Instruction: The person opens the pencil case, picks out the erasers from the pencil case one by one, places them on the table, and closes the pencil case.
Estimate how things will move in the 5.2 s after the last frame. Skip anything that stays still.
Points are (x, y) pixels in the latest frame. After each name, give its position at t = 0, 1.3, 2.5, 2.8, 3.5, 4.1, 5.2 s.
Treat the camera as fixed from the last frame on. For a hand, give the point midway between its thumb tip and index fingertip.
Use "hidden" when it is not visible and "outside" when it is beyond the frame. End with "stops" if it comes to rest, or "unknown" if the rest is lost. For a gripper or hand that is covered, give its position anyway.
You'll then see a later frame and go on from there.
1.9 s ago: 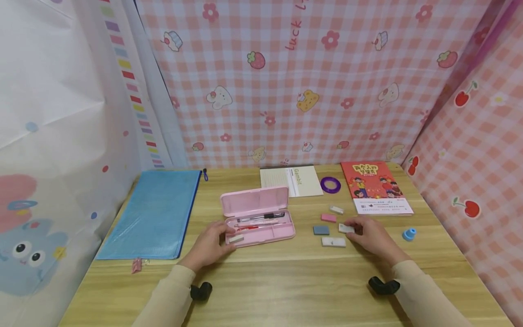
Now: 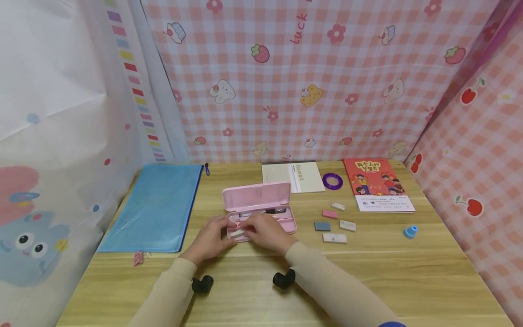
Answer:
small white eraser: (237, 233) (254, 227) (365, 240) (365, 240) (365, 239) hidden (366, 240)
right hand: (243, 227) (260, 221) (365, 233) (360, 235) (358, 236) (339, 213) (283, 188)

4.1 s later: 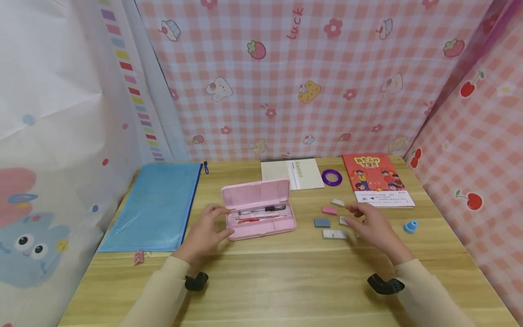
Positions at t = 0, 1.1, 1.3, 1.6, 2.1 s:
left hand: (232, 217) (232, 194) (231, 196) (235, 211) (246, 218)
right hand: (339, 210) (282, 186) (282, 189) (285, 203) (276, 213)

